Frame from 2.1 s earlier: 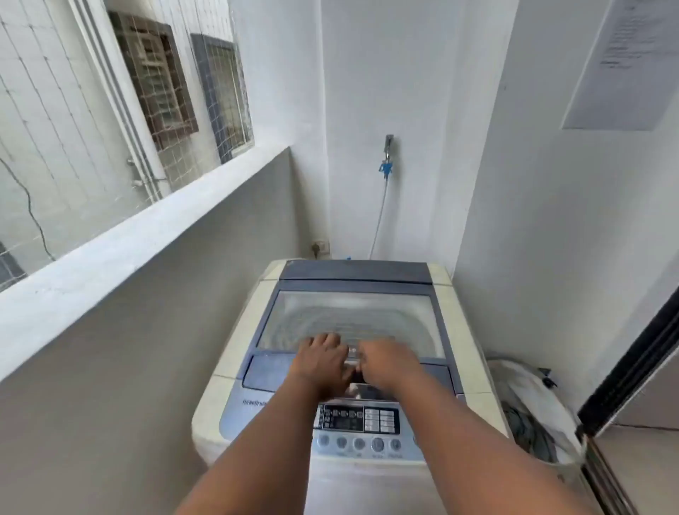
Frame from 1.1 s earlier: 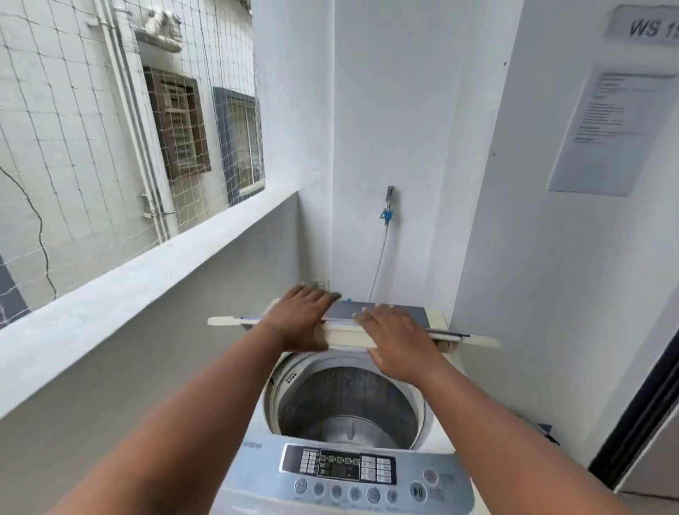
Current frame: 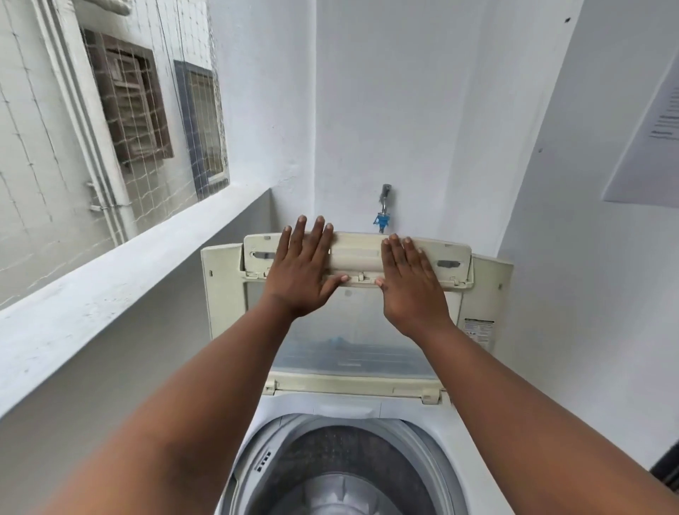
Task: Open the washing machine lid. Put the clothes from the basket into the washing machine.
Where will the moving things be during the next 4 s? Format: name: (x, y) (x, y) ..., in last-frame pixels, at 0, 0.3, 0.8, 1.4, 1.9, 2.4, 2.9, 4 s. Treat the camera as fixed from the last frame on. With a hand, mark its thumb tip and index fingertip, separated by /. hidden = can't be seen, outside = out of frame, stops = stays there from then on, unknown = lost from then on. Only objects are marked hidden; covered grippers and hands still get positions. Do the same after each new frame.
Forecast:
left hand: (343, 273)/(323, 227) (345, 281)/(320, 232) (366, 343)/(337, 282) outside/(512, 452) outside/(603, 449) (649, 508)/(589, 457) outside/(533, 499) outside
right hand: (382, 280)/(388, 242) (375, 284)/(389, 245) (402, 361)/(419, 307) outside/(578, 465) outside/(651, 476) (646, 507)/(633, 479) outside outside

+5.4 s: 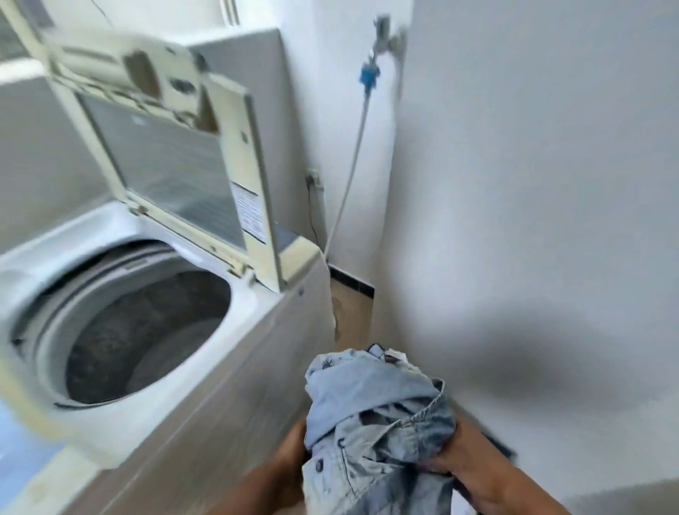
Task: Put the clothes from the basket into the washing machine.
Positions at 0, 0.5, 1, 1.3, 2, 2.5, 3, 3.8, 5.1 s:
blue denim clothes bundle: hidden hidden outside outside (144, 300) (193, 365) (197, 364) (182, 360) (182, 360)

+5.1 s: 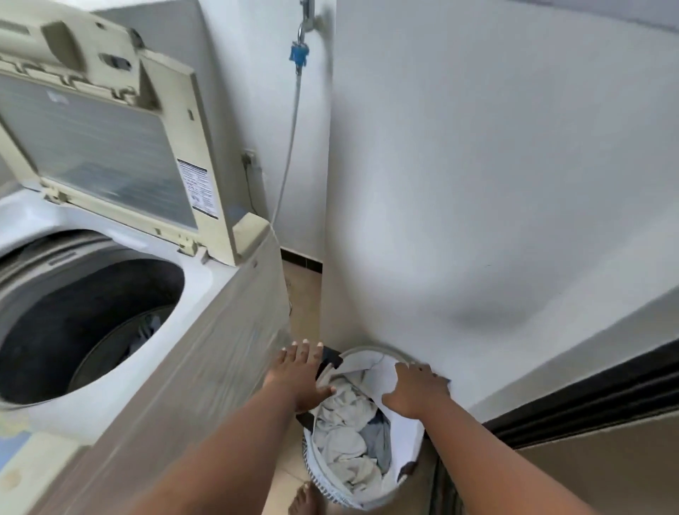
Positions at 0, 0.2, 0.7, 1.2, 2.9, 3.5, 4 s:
white garment: (350, 404) (350, 404) (350, 404) (343, 392) (285, 317) outside (29, 295)
left hand: (336, 383)/(318, 337) (354, 378)/(346, 336) (351, 437)/(350, 411) (340, 404)/(335, 380) (311, 234)/(309, 248) outside outside/(6, 260)
right hand: (383, 393)/(396, 369) (382, 388)/(395, 368) (359, 423)/(366, 415) (341, 402)/(350, 383) unknown

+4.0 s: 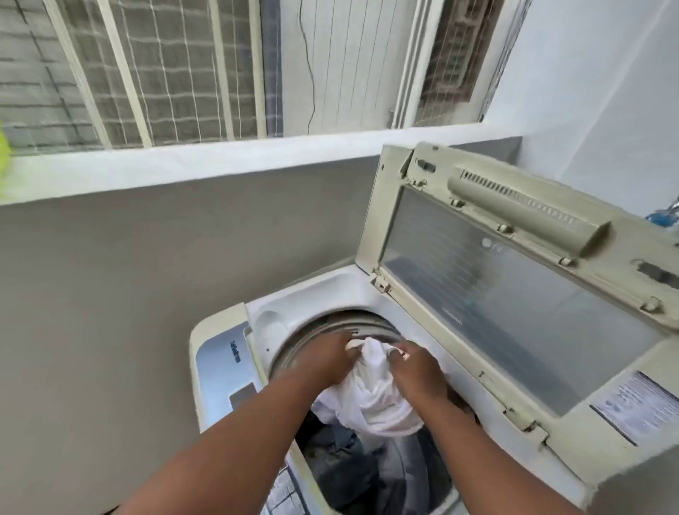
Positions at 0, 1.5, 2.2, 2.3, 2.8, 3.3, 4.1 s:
white garment: (369, 393) (369, 495) hidden hidden hidden hidden hidden
left hand: (362, 344)/(354, 343) (377, 428)/(365, 378) outside/(585, 487) outside outside outside outside
right hand: (394, 349)/(389, 352) (383, 438)/(388, 428) outside outside outside outside outside

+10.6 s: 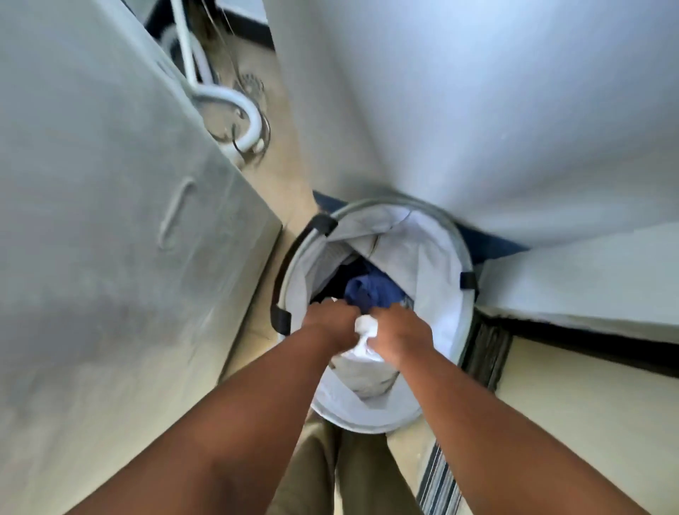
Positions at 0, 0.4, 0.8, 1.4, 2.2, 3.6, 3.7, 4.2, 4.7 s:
white garment: (364, 336) (369, 371) hidden hidden outside outside outside hidden hidden
left hand: (354, 329)/(354, 313) (373, 369)/(372, 318) unknown
right hand: (367, 337)/(370, 313) (408, 383)/(416, 340) unknown

